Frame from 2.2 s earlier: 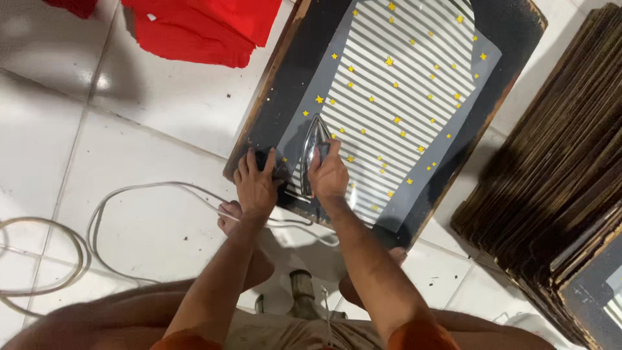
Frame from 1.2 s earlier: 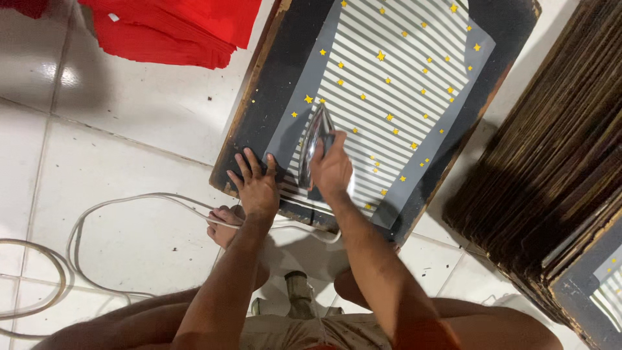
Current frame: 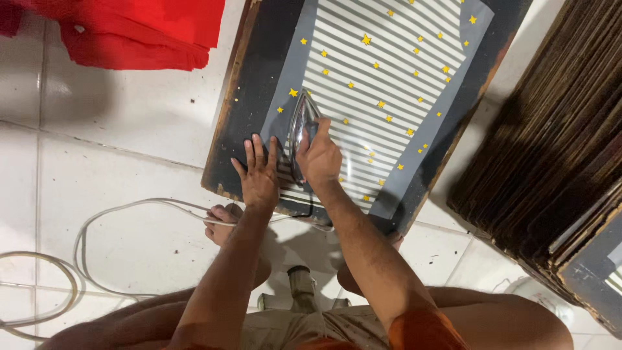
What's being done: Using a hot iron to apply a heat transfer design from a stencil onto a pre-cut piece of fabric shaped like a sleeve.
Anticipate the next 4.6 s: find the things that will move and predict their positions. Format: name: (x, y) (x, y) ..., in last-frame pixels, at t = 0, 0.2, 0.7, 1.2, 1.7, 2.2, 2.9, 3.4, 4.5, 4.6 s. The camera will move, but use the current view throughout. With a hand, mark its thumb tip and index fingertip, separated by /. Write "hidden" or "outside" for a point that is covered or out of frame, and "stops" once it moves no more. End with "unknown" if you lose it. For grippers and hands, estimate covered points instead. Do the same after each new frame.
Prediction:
chrome corded clothes iron: (305, 135) (305, 135) (349, 161) (317, 159) (351, 174) (361, 175) (382, 177) (381, 175) (386, 155) (400, 148)
left hand: (268, 178)/(274, 144) (269, 178)/(277, 143) (272, 183)/(276, 143) (277, 185)/(277, 143) (280, 187)/(276, 142) (316, 196)/(307, 149) (314, 196)/(321, 145) (315, 191)/(324, 144) (312, 189)/(325, 142) (306, 178)/(325, 142)
right hand: (306, 136)/(316, 125) (304, 140)/(315, 129) (356, 163)/(364, 156) (312, 166)/(321, 155) (350, 178)/(360, 170) (346, 183)/(353, 172) (372, 182)/(384, 175) (377, 180)/(388, 175) (383, 156)/(392, 150) (404, 148)/(416, 144)

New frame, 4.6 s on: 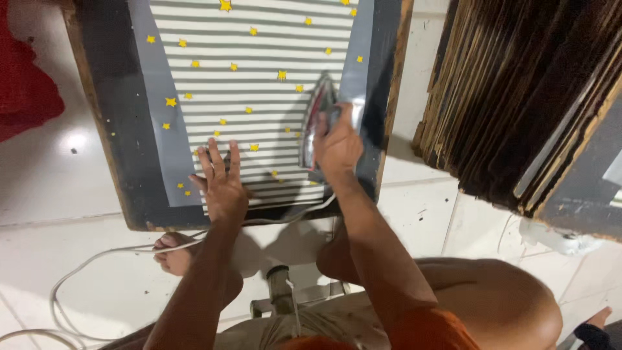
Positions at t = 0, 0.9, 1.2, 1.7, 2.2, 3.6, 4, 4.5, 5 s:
chrome corded clothes iron: (320, 123) (334, 106) (344, 27) (342, 25) (344, 23) outside outside outside outside
left hand: (239, 186)/(235, 146) (242, 151)/(214, 121) (242, 151)/(214, 121) (241, 150)/(214, 120) (242, 150)/(215, 120) (243, 148)/(212, 119) stops
right hand: (324, 122)/(337, 112) (338, 100)/(355, 92) (354, 13)/outside (354, 9)/(370, 0) (358, 5)/outside outside outside outside outside

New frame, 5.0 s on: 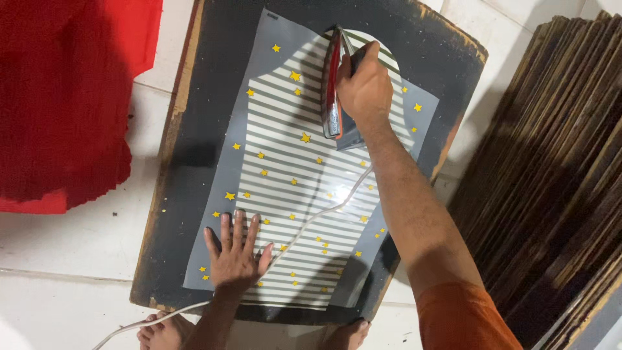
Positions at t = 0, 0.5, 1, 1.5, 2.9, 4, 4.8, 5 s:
chrome corded clothes iron: (341, 87) (341, 86) (303, 111) (303, 112) (258, 136) (247, 182) (248, 137) (246, 139)
left hand: (274, 249)/(258, 221) (272, 250)/(257, 220) (274, 248)/(256, 220) (272, 249)/(256, 221) (228, 267)/(213, 240) (216, 270)/(206, 244) (232, 255)/(216, 225) (232, 256)/(217, 226)
right hand: (348, 63)/(360, 64) (350, 62)/(362, 63) (303, 97)/(318, 91) (302, 94)/(316, 93) (256, 119)/(274, 99) (247, 169)/(260, 164) (245, 115)/(266, 118) (244, 118)/(263, 117)

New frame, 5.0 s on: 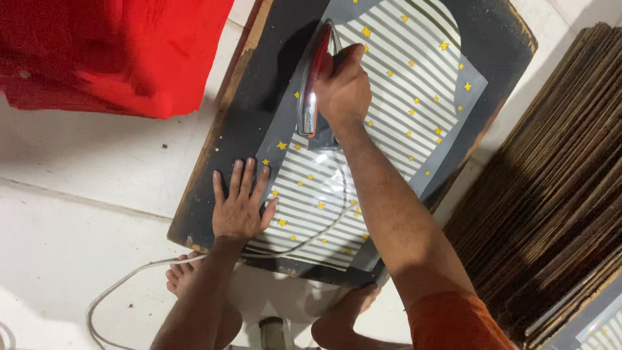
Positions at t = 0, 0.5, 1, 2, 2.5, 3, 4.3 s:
chrome corded clothes iron: (321, 84) (312, 171) (313, 177) (283, 218) (312, 237) (317, 232) (347, 245)
left hand: (277, 204)/(268, 171) (274, 205)/(269, 173) (237, 219)/(241, 193) (233, 221)/(240, 197) (233, 221)/(240, 195) (239, 222)/(238, 193) (289, 262)/(264, 209)
right hand: (326, 60)/(341, 63) (318, 165)/(330, 159) (317, 166)/(328, 162) (282, 220)/(294, 211) (308, 241)/(317, 234) (304, 239)/(314, 232) (332, 251)/(339, 239)

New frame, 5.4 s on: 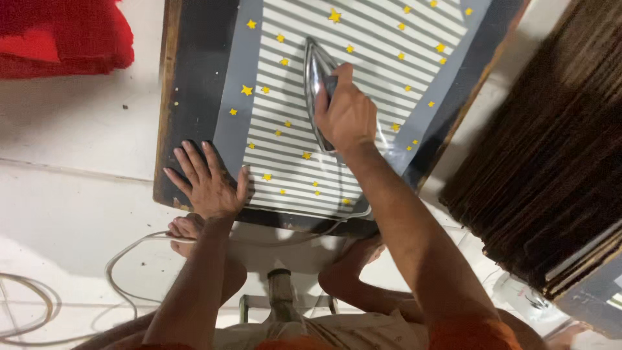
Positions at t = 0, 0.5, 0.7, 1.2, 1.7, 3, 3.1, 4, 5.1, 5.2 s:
chrome corded clothes iron: (325, 96) (321, 98) (316, 95) (290, 64) (302, 49) (365, 41) (366, 44) (416, 41) stops
left hand: (245, 171)/(205, 145) (244, 170)/(203, 145) (241, 172)/(201, 145) (241, 171)/(204, 146) (285, 117)/(268, 81) (287, 116)/(273, 79) (310, 111)/(282, 68) (321, 111)/(294, 65) (316, 106)/(294, 64) (316, 106)/(293, 63)
right hand: (322, 92)/(335, 84) (322, 89)/(336, 80) (319, 91)/(332, 80) (287, 56)/(303, 45) (293, 55)/(305, 44) (343, 36)/(351, 24) (342, 40)/(345, 29) (416, 30)/(432, 23) stops

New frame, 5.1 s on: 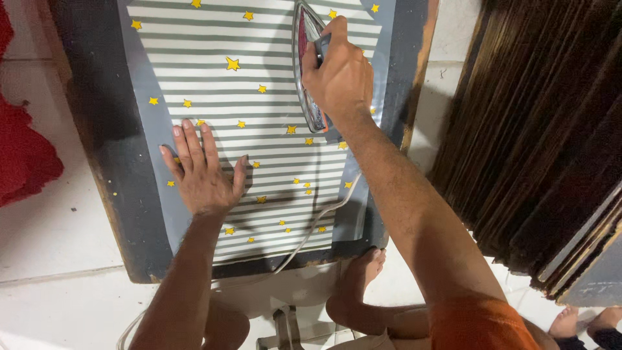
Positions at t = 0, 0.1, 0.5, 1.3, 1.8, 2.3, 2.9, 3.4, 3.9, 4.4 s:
chrome corded clothes iron: (316, 68) (315, 69) (295, 116) (306, 117) (352, 86) (325, 27) outside (314, 5) (283, 9) outside
left hand: (243, 161)/(205, 130) (243, 161)/(204, 129) (244, 162)/(206, 129) (219, 143)/(183, 112) (219, 144)/(183, 114) (219, 145)/(183, 114) (217, 144)/(181, 112) (218, 145)/(182, 113) (215, 141)/(176, 111) (215, 142)/(175, 112)
right hand: (313, 52)/(327, 43) (312, 53)/(329, 44) (291, 115)/(305, 104) (302, 121)/(313, 106) (363, 70)/(375, 64) (323, 1)/outside outside outside outside outside

